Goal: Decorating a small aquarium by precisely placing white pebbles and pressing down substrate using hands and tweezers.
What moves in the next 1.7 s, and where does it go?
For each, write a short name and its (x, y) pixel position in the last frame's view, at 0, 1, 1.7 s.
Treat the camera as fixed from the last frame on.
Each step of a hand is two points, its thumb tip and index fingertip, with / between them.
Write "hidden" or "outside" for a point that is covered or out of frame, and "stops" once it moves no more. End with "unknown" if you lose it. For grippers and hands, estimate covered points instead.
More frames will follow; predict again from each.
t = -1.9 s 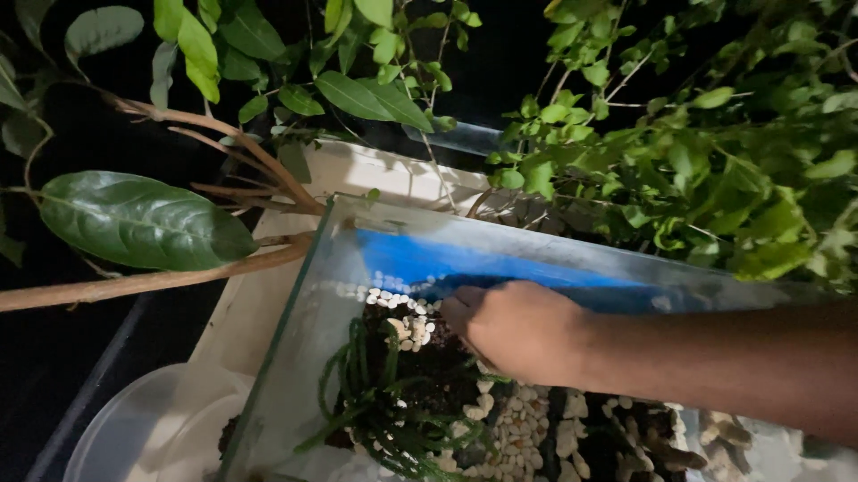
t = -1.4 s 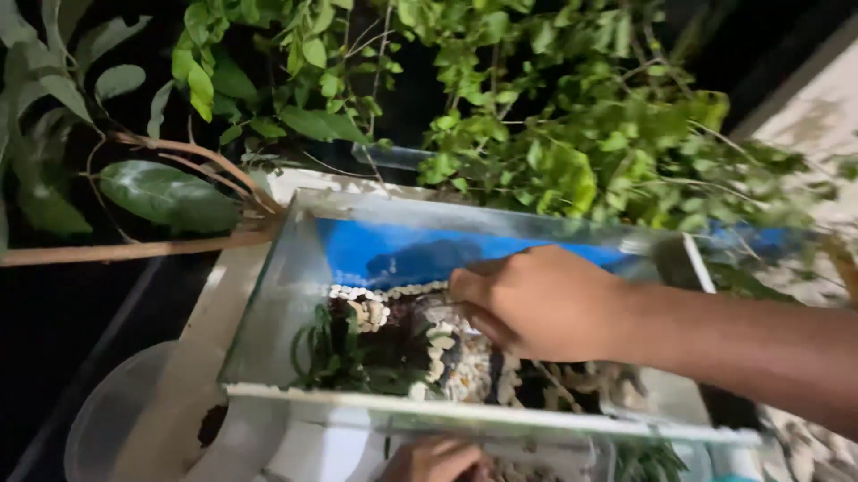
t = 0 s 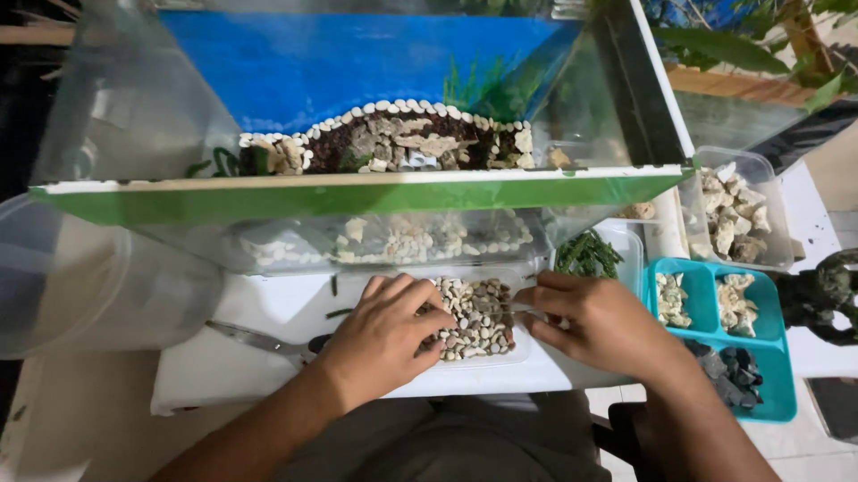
metal tweezers: (527, 309) (470, 315) (478, 317)
left hand: (441, 342)/(447, 326) (408, 311)/(411, 314) (438, 312)/(438, 315)
right hand: (524, 324)/(513, 308) (470, 333)/(476, 336) (495, 327)/(499, 327)

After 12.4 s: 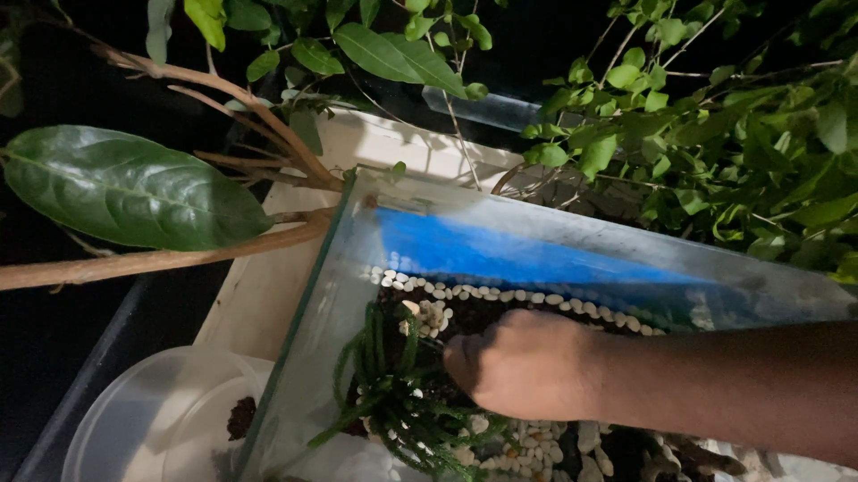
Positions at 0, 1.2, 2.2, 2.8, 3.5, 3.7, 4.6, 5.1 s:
metal tweezers: (434, 345) (435, 346) hidden outside outside outside outside outside
right hand: (494, 386)/(462, 353) (492, 381)/(464, 349) (698, 417)/(655, 440) outside outside outside outside outside

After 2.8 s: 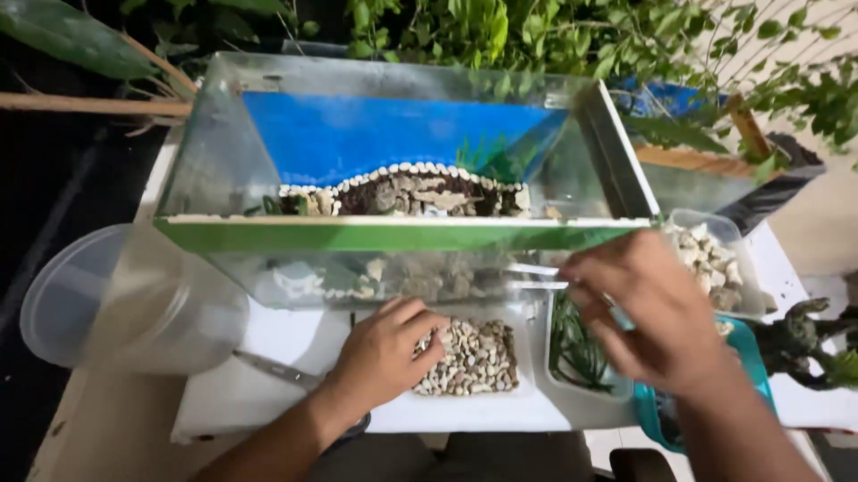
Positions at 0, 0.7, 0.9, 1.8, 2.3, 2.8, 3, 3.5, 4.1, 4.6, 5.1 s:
metal tweezers: (539, 276) (495, 349) (487, 364) (472, 351) (491, 368) (506, 356) (494, 363) (487, 365) (492, 363) (482, 369) (478, 368)
left hand: (439, 336)/(442, 328) (482, 366)/(469, 356) (466, 369)/(467, 364) (450, 354)/(446, 348) (458, 362)/(460, 354) (427, 369)/(431, 350) (429, 377)/(435, 363) (443, 370)/(439, 370) (448, 360)/(443, 359) stops
right hand: (566, 284)/(557, 271) (512, 361)/(508, 348) (498, 370)/(496, 364) (504, 385)/(493, 345) (509, 385)/(497, 357) (523, 365)/(519, 357) (516, 378)/(512, 363) (505, 378)/(501, 362) (509, 376)/(504, 358) (502, 377)/(493, 359) (497, 380)/(488, 361)

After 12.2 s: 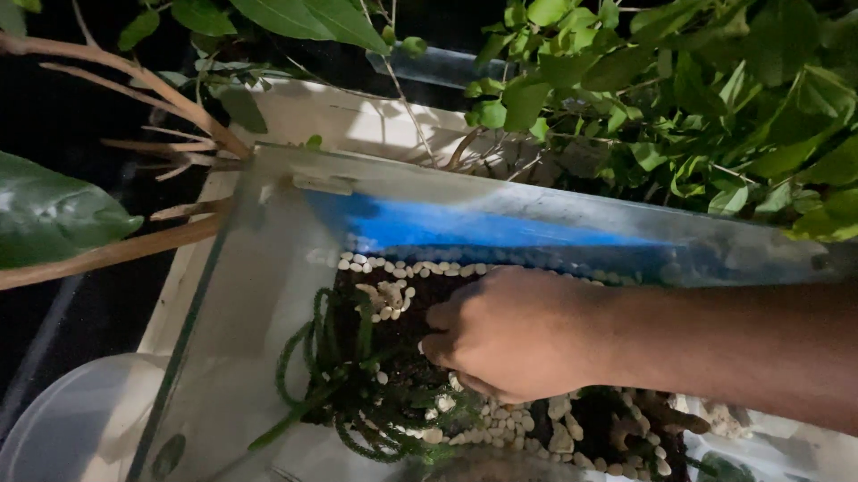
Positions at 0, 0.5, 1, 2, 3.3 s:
right hand: (484, 367)/(454, 353) (485, 372)/(503, 366) (598, 442)/(604, 441) outside outside

